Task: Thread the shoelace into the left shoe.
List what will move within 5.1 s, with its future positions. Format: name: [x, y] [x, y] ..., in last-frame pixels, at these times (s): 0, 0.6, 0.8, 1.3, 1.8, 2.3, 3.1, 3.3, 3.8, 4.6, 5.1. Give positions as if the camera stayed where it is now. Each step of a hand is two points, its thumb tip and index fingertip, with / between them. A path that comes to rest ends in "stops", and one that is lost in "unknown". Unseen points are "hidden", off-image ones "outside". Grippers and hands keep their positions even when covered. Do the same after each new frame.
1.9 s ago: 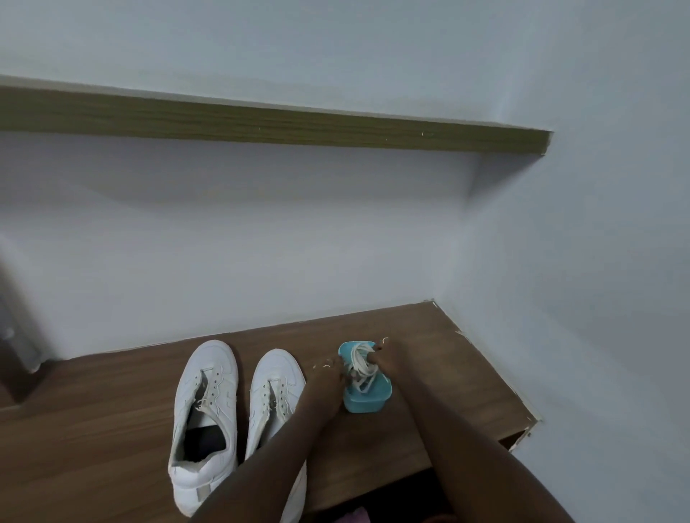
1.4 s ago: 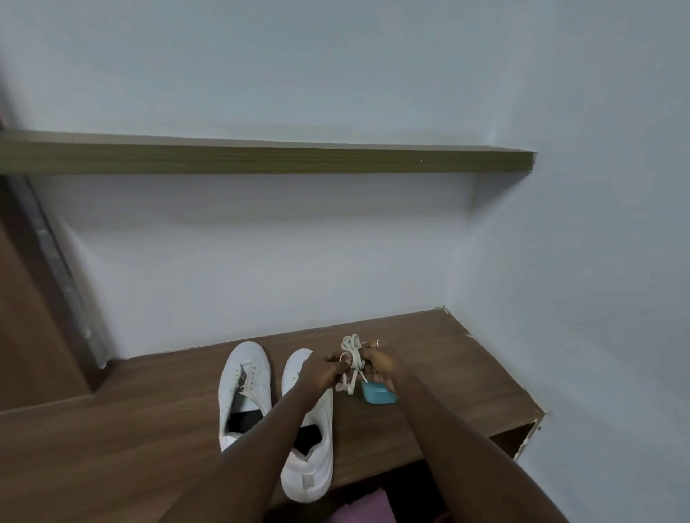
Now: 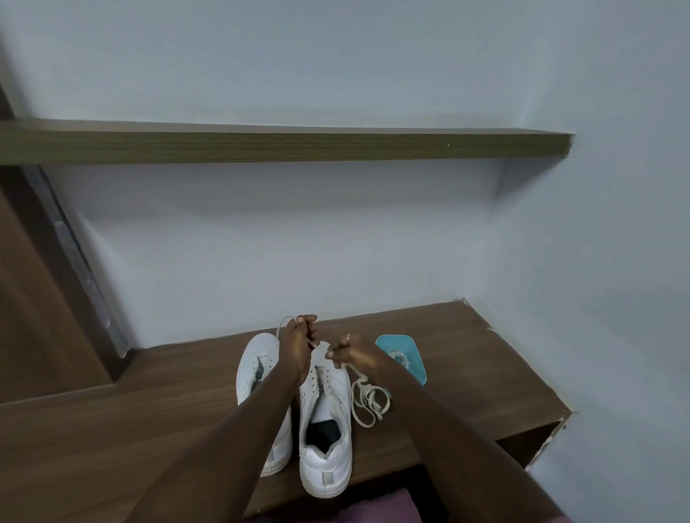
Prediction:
white shoelace: [365, 394] [360, 394] [367, 390] [374, 385] [367, 403] [371, 394] [368, 401] [365, 404] [362, 410] [360, 409] [357, 408]
left hand: [300, 318]/[315, 320] [275, 321]/[291, 316] [305, 313]/[322, 307] [274, 318]/[291, 310] [263, 318]/[278, 308] [306, 314]/[318, 314] [321, 346]/[321, 351] [321, 366]/[317, 377] [324, 377]/[319, 375] [311, 361]/[315, 365] [295, 357]/[306, 357]
right hand: [335, 360]/[332, 362] [373, 347]/[375, 349] [342, 352]/[339, 351] [365, 335]/[373, 338] [393, 340]/[403, 340] [353, 337]/[346, 345] [344, 356]/[351, 361] [346, 366]/[352, 369] [337, 366]/[338, 368] [336, 378]/[337, 372] [321, 356]/[314, 363]

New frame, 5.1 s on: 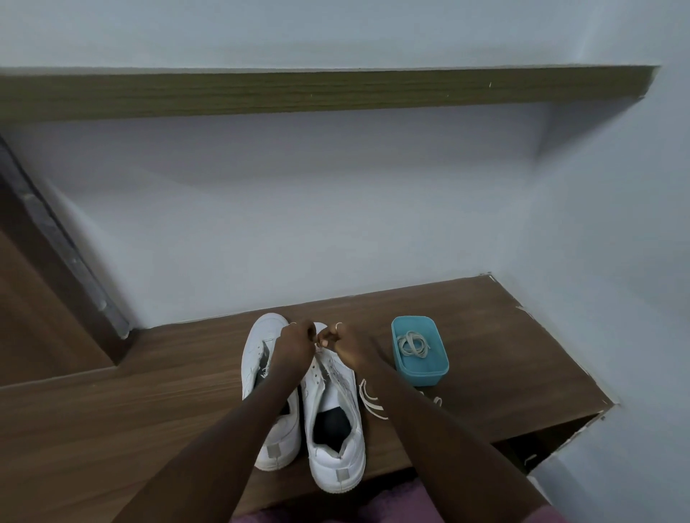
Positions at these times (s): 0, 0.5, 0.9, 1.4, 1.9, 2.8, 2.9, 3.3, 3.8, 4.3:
white shoelace: [371, 399] [368, 397] [364, 385] [367, 402] [396, 392] [393, 394] [391, 393] [395, 392] [389, 391] [395, 387]
left hand: [303, 342]/[314, 343] [308, 341]/[306, 351] [321, 357]/[312, 373] [315, 351]/[303, 369] [302, 360]/[292, 369] [304, 357]/[304, 357] [304, 361]/[308, 358] [289, 351]/[294, 348] [217, 319]/[225, 318] [271, 318]/[270, 312]
right hand: [331, 342]/[323, 349] [327, 335]/[328, 336] [314, 312]/[308, 310] [327, 348]/[321, 351] [328, 347]/[323, 345] [323, 351]/[325, 355] [324, 353]/[319, 355] [329, 350]/[325, 341] [326, 359]/[337, 355] [348, 355]/[342, 348]

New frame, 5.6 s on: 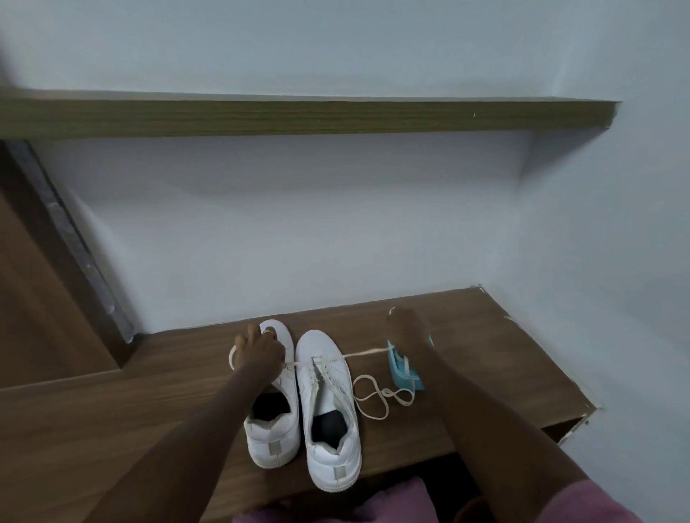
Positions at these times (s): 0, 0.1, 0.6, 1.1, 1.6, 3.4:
white shoelace: [377, 388] [373, 391] [380, 389] [306, 362] [365, 358] [349, 352]
left hand: [283, 355]/[282, 351] [283, 352]/[284, 348] [235, 341]/[231, 336] [186, 337]/[173, 335] [295, 356]/[300, 355] [257, 299]/[259, 301]
right hand: [395, 320]/[391, 321] [372, 332]/[370, 334] [323, 360]/[329, 358] [329, 359]/[342, 370] [322, 354]/[333, 361] [336, 357]/[337, 364]

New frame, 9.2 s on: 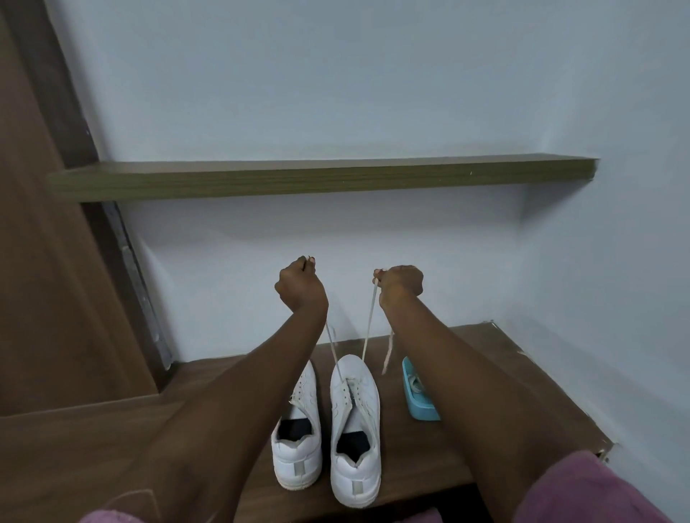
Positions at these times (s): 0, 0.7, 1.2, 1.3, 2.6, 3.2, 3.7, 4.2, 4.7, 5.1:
white shoelace: [369, 320] [367, 276] [371, 237] [373, 227] [357, 266] [367, 249] [363, 250] [362, 226] stops
left hand: [302, 264]/[312, 273] [313, 186]/[325, 199] [337, 76]/[349, 79] [345, 55]/[356, 67] [333, 172]/[344, 186] [334, 383]/[338, 383] [329, 374]/[336, 366] [344, 349]/[353, 348] [347, 193]/[361, 197] [356, 62]/[367, 67]
right hand: [382, 272]/[387, 272] [375, 185]/[374, 173] [390, 70]/[389, 42] [391, 48]/[395, 21] [366, 120]/[362, 111] [389, 117]/[381, 108] [386, 125]/[378, 117] [398, 74]/[381, 60] [387, 62]/[375, 53] [376, 48]/[375, 47]

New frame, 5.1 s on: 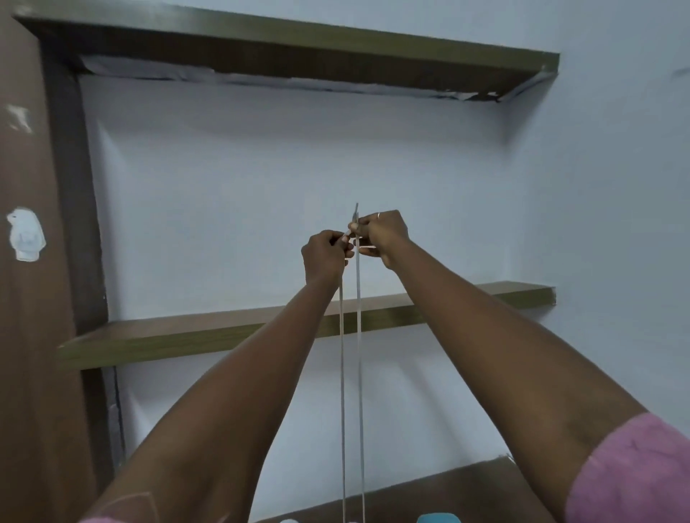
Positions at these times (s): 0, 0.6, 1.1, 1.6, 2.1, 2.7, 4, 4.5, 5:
white shoelace: [353, 367] [353, 368] [352, 368] [384, 443] [379, 472] outside hidden hidden [462, 495]
left hand: [338, 239]/[347, 241] [346, 227]/[349, 226] [348, 241]/[356, 252] [386, 445]/[391, 458] [356, 457]/[366, 459] outside unknown
right hand: [353, 229]/[353, 228] [358, 227]/[357, 224] [358, 230]/[357, 228] [357, 330]/[356, 328] [383, 437]/[380, 437] [390, 479]/[391, 470] unknown

